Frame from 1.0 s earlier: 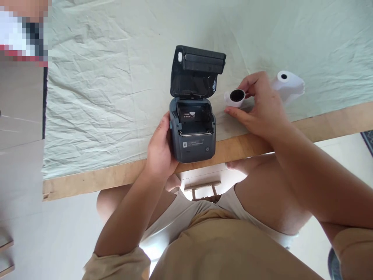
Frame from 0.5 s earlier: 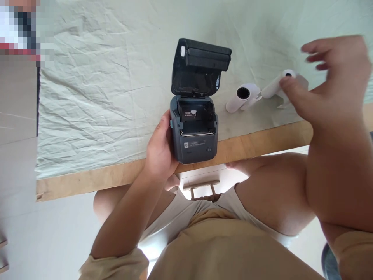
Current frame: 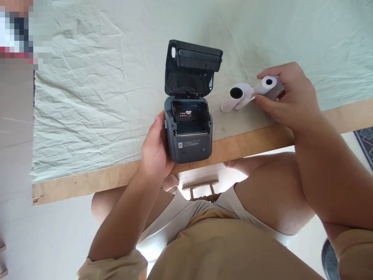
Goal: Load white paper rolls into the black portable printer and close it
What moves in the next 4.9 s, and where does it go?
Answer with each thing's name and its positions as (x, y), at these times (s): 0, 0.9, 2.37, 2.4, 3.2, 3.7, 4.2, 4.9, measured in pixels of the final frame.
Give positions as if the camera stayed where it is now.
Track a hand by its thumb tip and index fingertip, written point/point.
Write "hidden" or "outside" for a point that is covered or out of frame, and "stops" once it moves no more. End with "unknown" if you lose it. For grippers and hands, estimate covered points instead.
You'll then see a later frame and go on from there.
white paper roll with narrow core: (265, 87) (261, 79) (192, 130) (193, 130) (199, 148) stops
left hand: (157, 103)/(177, 119) (177, 114)/(183, 115) (195, 128)/(183, 117) (194, 127)/(183, 117) (198, 134)/(182, 116) (190, 125)/(184, 114) (168, 110)/(177, 118) (170, 112)/(176, 125)
right hand: (255, 102)/(255, 79) (247, 97)/(259, 69) (202, 138)/(198, 149) (202, 140)/(198, 153) (214, 123)/(227, 129) (200, 133)/(228, 130) (203, 121)/(219, 133) unknown

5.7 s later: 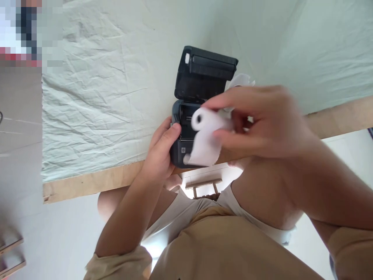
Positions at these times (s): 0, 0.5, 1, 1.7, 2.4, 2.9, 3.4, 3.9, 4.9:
white paper roll with wide black core: (240, 82) (240, 82) (240, 82) (234, 105) (239, 106) (238, 106) (246, 88) (198, 114) (195, 131)
white paper roll with narrow core: (210, 126) (296, 75) (290, 77) (276, 80) stops
left hand: (183, 115)/(188, 125) (182, 115)/(188, 123) (183, 117)/(187, 123) (181, 116)/(187, 123) (182, 118)/(187, 123) (181, 119)/(187, 123) (181, 116)/(187, 122) (183, 119)/(189, 120) (201, 139)/(184, 113)
right hand: (188, 123)/(193, 112) (269, 83)/(279, 75) (242, 100)/(249, 83) (234, 117)/(224, 107) (233, 115)/(224, 93) (231, 118)/(222, 94) (238, 105)/(242, 75) (204, 114)/(200, 119) (230, 117)/(236, 61)

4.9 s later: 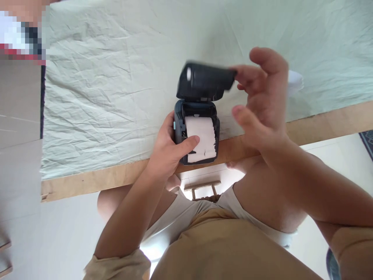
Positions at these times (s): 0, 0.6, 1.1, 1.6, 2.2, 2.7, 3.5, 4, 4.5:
white paper roll with wide black core: (200, 131) (201, 146) (201, 146) (201, 146) (199, 125) (278, 77) (245, 102) stops
white paper roll with narrow core: (294, 82) (294, 82) (294, 82) (294, 82) (294, 82) (294, 82) (294, 82) (276, 83) (274, 84)
left hand: (205, 138)/(189, 114) (196, 118)/(193, 118) (170, 106)/(183, 121) (173, 107)/(181, 122) (173, 106)/(184, 120) (175, 110)/(184, 121) (179, 112)/(186, 122) (177, 110)/(185, 121) (184, 114)/(188, 121)
right hand: (235, 117)/(242, 66) (207, 133)/(201, 102) (209, 132)/(207, 103) (216, 120)/(222, 119) (199, 118)/(205, 120) (262, 65)/(259, 68) (241, 108)/(248, 84) (264, 97)/(272, 71) (263, 98)/(276, 65)

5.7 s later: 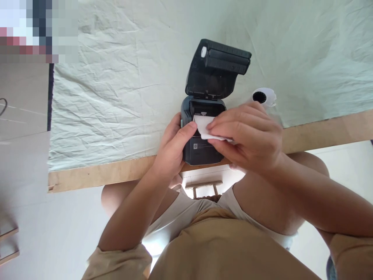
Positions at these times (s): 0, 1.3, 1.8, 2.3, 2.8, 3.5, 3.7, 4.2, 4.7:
white paper roll with narrow core: (208, 126) (210, 147) (210, 147) (210, 147) (210, 147) (210, 147) (210, 147) (212, 127) (330, 62)
left hand: (197, 114)/(197, 120) (214, 128)/(198, 114) (204, 119)/(201, 116) (203, 120)/(199, 117) (195, 116)/(201, 115) (180, 102)/(192, 119) (181, 101)/(196, 114) (193, 111)/(201, 122) (191, 109)/(201, 120)
right hand: (207, 134)/(209, 141) (217, 126)/(241, 133) (215, 131)/(238, 133) (214, 131)/(237, 134) (216, 133)/(239, 135) (216, 140)/(247, 132) (238, 120)/(267, 133) (211, 125)/(213, 126) (309, 51)/(327, 61)

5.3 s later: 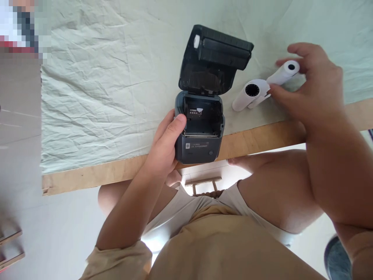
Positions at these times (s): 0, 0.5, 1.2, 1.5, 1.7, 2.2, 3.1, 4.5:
white paper roll with wide black core: (247, 96) (249, 96) (252, 88) (243, 99) (212, 106) (202, 126) (203, 143) (203, 143)
left hand: (183, 107)/(192, 119) (184, 104)/(193, 118) (183, 108)/(192, 116) (182, 110)/(191, 114) (186, 111)/(195, 113) (186, 108)/(192, 117) (206, 130)/(191, 108) (173, 100)/(183, 119)
right hand: (267, 87)/(282, 52) (237, 106)/(238, 82) (236, 106)/(246, 67) (227, 121)/(246, 95) (216, 115)/(218, 116) (213, 130)/(211, 142) (222, 124)/(216, 86) (209, 137)/(207, 96)

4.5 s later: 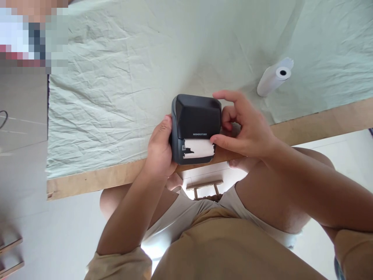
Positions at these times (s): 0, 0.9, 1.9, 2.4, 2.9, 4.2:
white paper roll with wide black core: (198, 147) (198, 147) (262, 94) (234, 96) (232, 101) (232, 101)
white paper roll with narrow core: (274, 79) (274, 79) (274, 79) (274, 79) (286, 70) (270, 85)
left hand: (172, 107)/(182, 124) (171, 102)/(186, 117) (164, 105)/(180, 119) (166, 104)/(179, 120) stops
right hand: (207, 140)/(204, 101) (213, 101)/(210, 104) (241, 101)/(244, 95) (226, 109)/(227, 93) (269, 86)/(275, 59) (257, 96)/(254, 76)

